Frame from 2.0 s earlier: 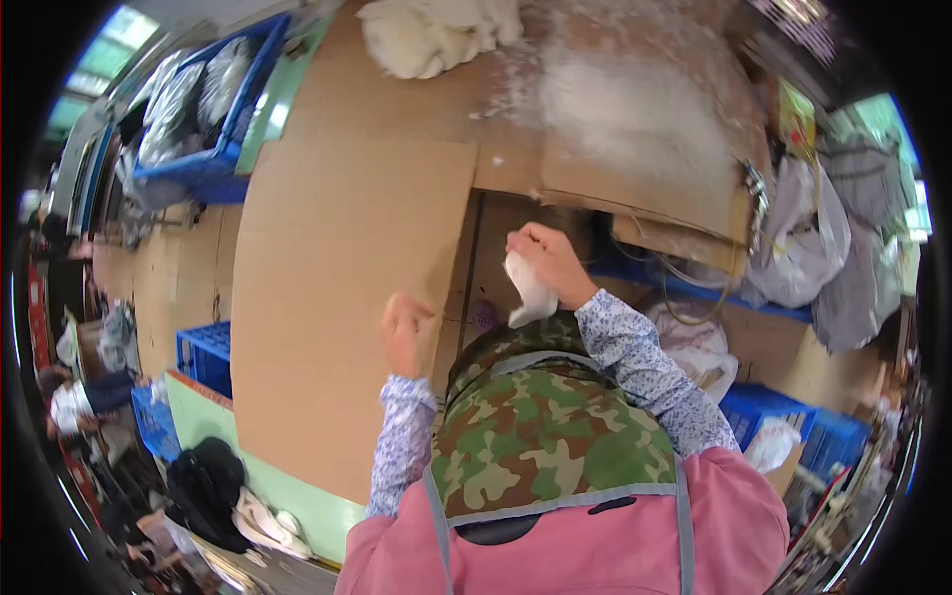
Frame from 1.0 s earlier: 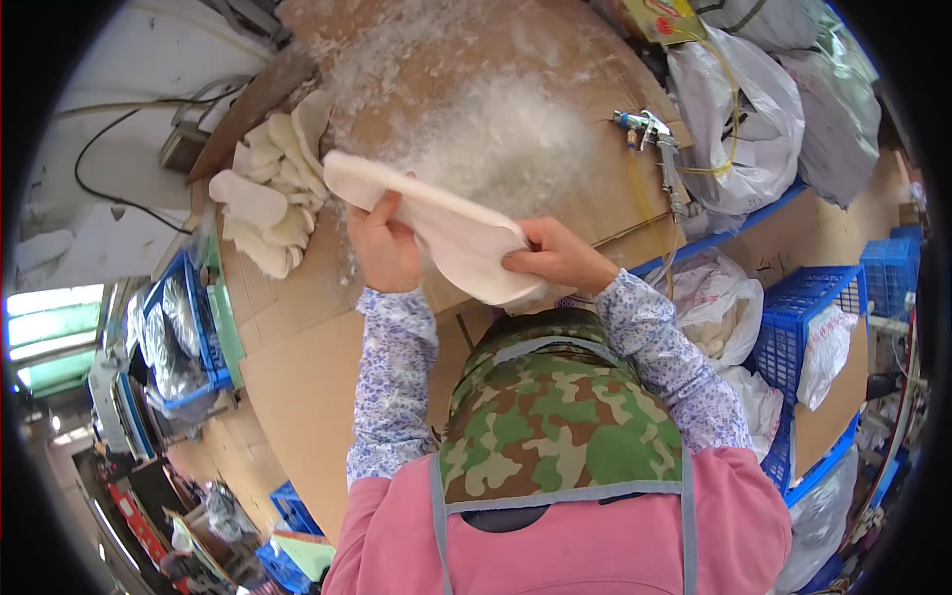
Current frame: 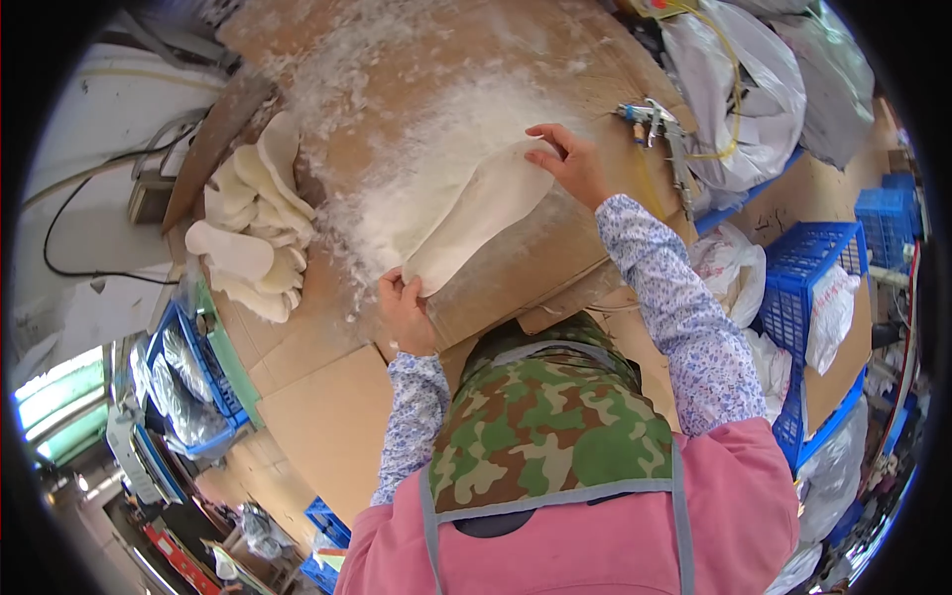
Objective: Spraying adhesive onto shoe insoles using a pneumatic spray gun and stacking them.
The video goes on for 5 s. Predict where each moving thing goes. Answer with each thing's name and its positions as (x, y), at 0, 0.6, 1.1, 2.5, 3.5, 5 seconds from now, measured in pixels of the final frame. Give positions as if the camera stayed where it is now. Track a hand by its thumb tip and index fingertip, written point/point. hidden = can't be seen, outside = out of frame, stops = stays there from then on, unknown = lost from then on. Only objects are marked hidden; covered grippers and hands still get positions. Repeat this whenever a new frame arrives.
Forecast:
white insole: (479, 213) (495, 193) (487, 207) stops
metal spray gun with blue nozzle: (659, 126) (659, 126) (656, 127) (575, 194) (542, 229) (564, 186)
left hand: (411, 278)/(403, 267) (494, 208)/(505, 172) (525, 189)/(541, 152) (496, 240)/(515, 207) (450, 304)/(462, 268) (446, 323)/(454, 286)
right hand: (528, 155)/(532, 133) (578, 170)/(579, 146) (666, 151)/(688, 138) (587, 240)/(586, 217) (558, 268)/(558, 249) (570, 231)/(573, 213)

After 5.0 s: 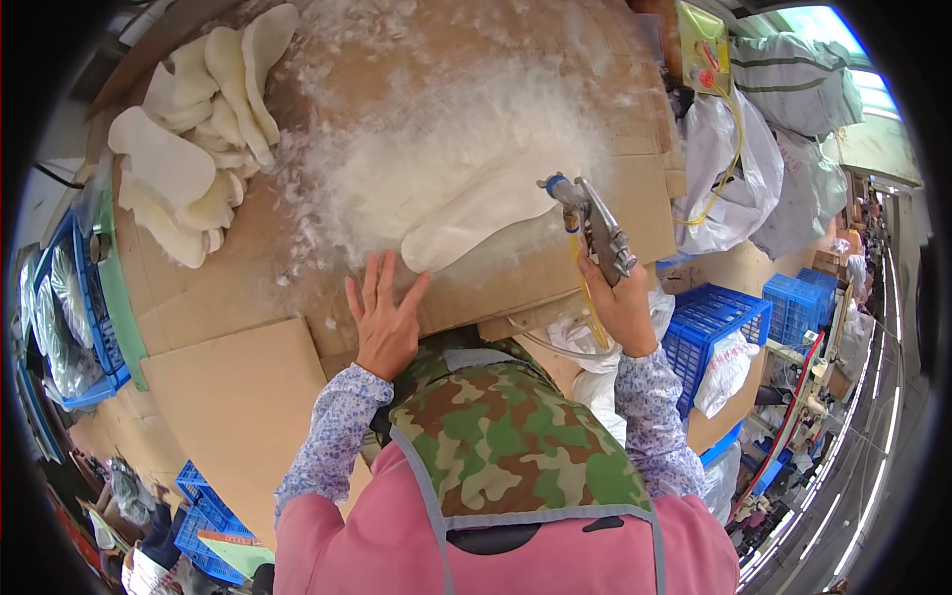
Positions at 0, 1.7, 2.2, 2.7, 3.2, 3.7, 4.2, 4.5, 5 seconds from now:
white insole: (488, 208) (511, 183) (434, 89) (83, 404) (158, 385) (182, 380) (169, 407) stops
white insole: (162, 155) (162, 155) (162, 155) (162, 155) (162, 155) (162, 155) (162, 155) (162, 155) (223, 26)
metal spray gun with blue nozzle: (591, 216) (701, 195) (687, 194) (620, 201) (605, 219) (608, 216) (624, 225) (639, 225) (693, 270)
left hand: (401, 313)/(423, 275) (485, 218)/(486, 171) (273, 143)/(308, 45) (71, 442)/(57, 413) (175, 446)/(164, 429) (204, 441)/(196, 439) (162, 446)/(157, 448) (161, 201)/(165, 200) (184, 10)/outside
right hand: (584, 261)/(592, 245) (700, 227)/(680, 212) (693, 225)/(670, 211) (622, 229)/(597, 218) (603, 255)/(592, 245) (611, 248)/(599, 240) (619, 259)/(606, 242) (633, 263)/(619, 244) (680, 294)/(666, 275)

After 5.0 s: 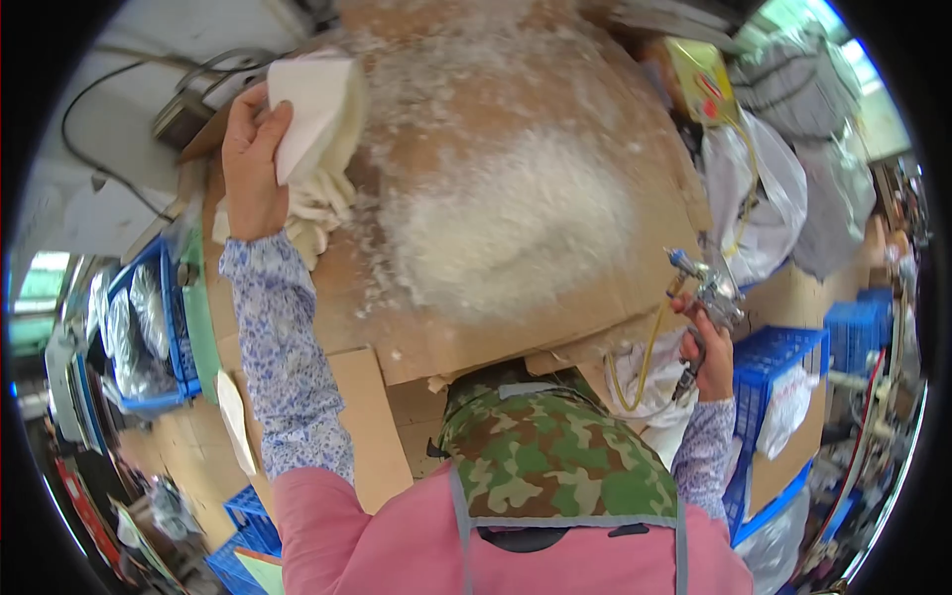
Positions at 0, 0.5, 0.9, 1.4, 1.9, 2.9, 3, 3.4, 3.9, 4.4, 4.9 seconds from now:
white insole: (315, 116) (556, 257) (551, 256) (547, 262) (541, 255) (552, 259) stops
metal spray gun with blue nozzle: (711, 289) (670, 306) (649, 309) (670, 290) (680, 288) (663, 271) (657, 273) (623, 284) (561, 329) (592, 303) (626, 278)
left hand: (290, 102)/(285, 87) (505, 280)/(495, 264) (488, 293)/(479, 272) (578, 262)/(599, 236) (599, 253)/(620, 233) (484, 301)/(482, 291) (485, 302)/(484, 291) (482, 301)/(477, 290) (480, 298)/(465, 283) (480, 298)/(471, 282) (477, 299)/(474, 286)
right hand: (701, 313)/(688, 298) (668, 344)/(660, 317) (645, 350)/(641, 331) (660, 323)/(654, 311) (671, 318)/(663, 308) (654, 305)/(658, 292) (647, 308)/(651, 296) (621, 321)/(626, 313) (571, 360)/(573, 341) (597, 337)/(603, 321) (627, 312)/(632, 301)

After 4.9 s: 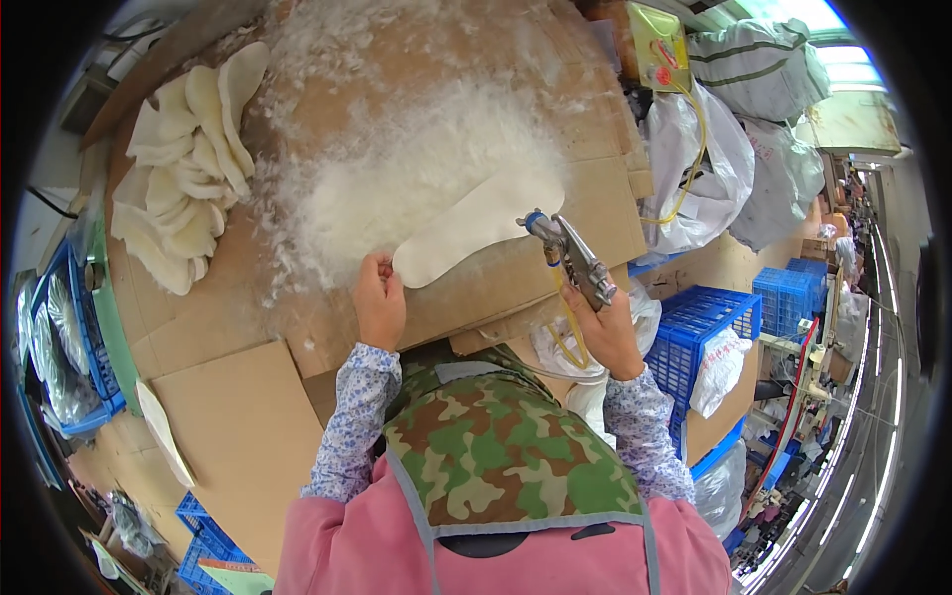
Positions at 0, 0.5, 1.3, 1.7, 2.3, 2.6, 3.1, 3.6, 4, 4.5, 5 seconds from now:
white insole: (478, 222) (478, 222) (484, 222) (445, 222) (175, 388) (177, 423) (184, 431) stops
white insole: hidden hidden hidden hidden hidden hidden hidden hidden hidden (148, 137) outside
metal spray gun with blue nozzle: (567, 251) (605, 238) (584, 273) (635, 237) (589, 222) (552, 222) (532, 229) (554, 236) (599, 264) (629, 282) (628, 274)
left hand: (392, 273)/(389, 258) (394, 271)/(388, 256) (398, 269)/(396, 254) (391, 256)/(396, 211) (174, 453)/(162, 435) (203, 478)/(192, 471) (212, 492)/(215, 490) (156, 355)/(145, 337) (178, 144)/(175, 120) (190, 136)/(180, 115) outside
right hand: (568, 289)/(573, 276) (595, 274)/(599, 261) (582, 310)/(586, 295) (625, 271)/(618, 254) (586, 261)/(572, 239) (552, 269)/(540, 245) (535, 277)/(525, 251) (551, 278)/(546, 254) (591, 302)/(588, 279) (612, 317)/(610, 299) (612, 307)/(608, 291)

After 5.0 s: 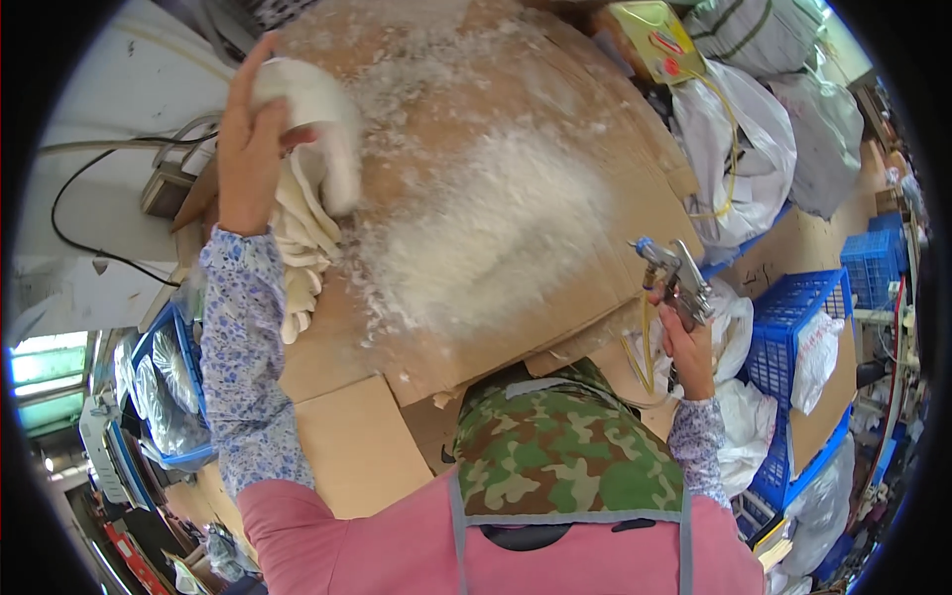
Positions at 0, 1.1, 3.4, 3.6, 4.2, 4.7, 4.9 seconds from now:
white insole: (320, 122) (537, 236) stops
metal spray gun with blue nozzle: (674, 274) (626, 273) (641, 245) (631, 246) (593, 268) (541, 301) (536, 308)
left hand: (277, 106)/(274, 55) (515, 281)/(525, 263) (567, 255)/(586, 231) (549, 272)/(566, 241) (491, 314)/(508, 282) (474, 334)/(489, 302) (466, 336)/(477, 310)
right hand: (664, 309)/(659, 294) (629, 306)/(626, 292) (642, 276)/(648, 267) (634, 278)/(638, 267) (598, 302)/(603, 290) (554, 331)/(555, 312) (549, 338)/(550, 318)

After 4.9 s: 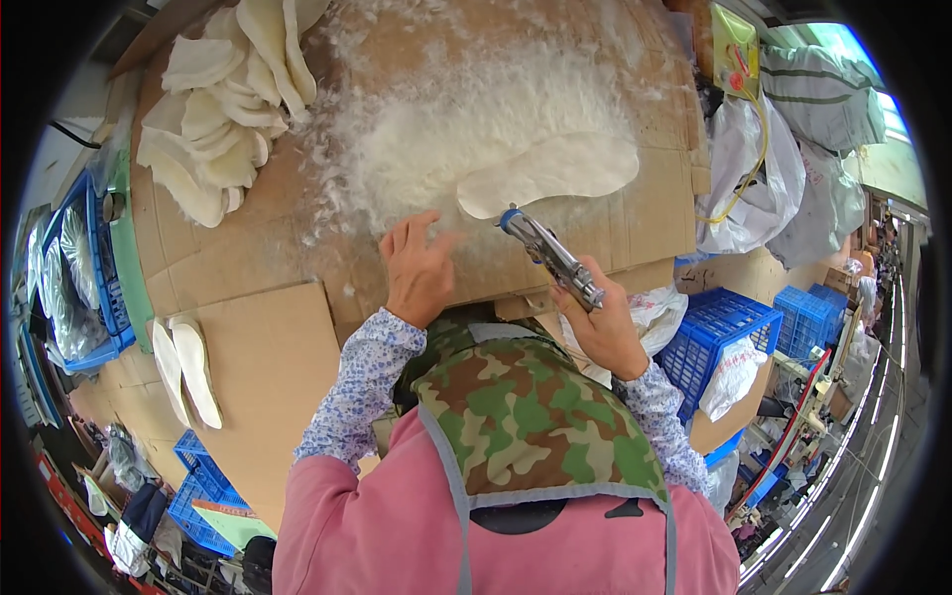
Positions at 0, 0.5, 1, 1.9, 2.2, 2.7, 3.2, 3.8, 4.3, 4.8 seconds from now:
white insole: (547, 173) (547, 173) (563, 168) (192, 403) (217, 384) (231, 367) stops
white insole: hidden hidden hidden hidden hidden hidden hidden (178, 32) (672, 107) (564, 136)
metal spray gun with blue nozzle: (549, 253) (612, 233) (676, 226) (652, 204) (612, 204) (602, 207) (664, 259) (676, 268) (697, 298) (602, 248)
left hand: (439, 256)/(463, 230) (462, 212)/(446, 182) (470, 193)/(460, 168) (217, 414)/(192, 391) (248, 429)/(230, 419) (205, 364)/(187, 356) (227, 63)/(220, 45) (168, 9)/outside (566, 90)/(590, 87) (472, 163)/(475, 154)
right hand: (556, 292)/(562, 270) (606, 272)/(612, 258) (660, 260)/(662, 245) (640, 255)/(633, 221) (605, 257)/(596, 222) (595, 259)/(590, 224) (647, 295)/(649, 267) (658, 298)/(655, 280) (677, 321)/(672, 303) (604, 290)/(608, 268)

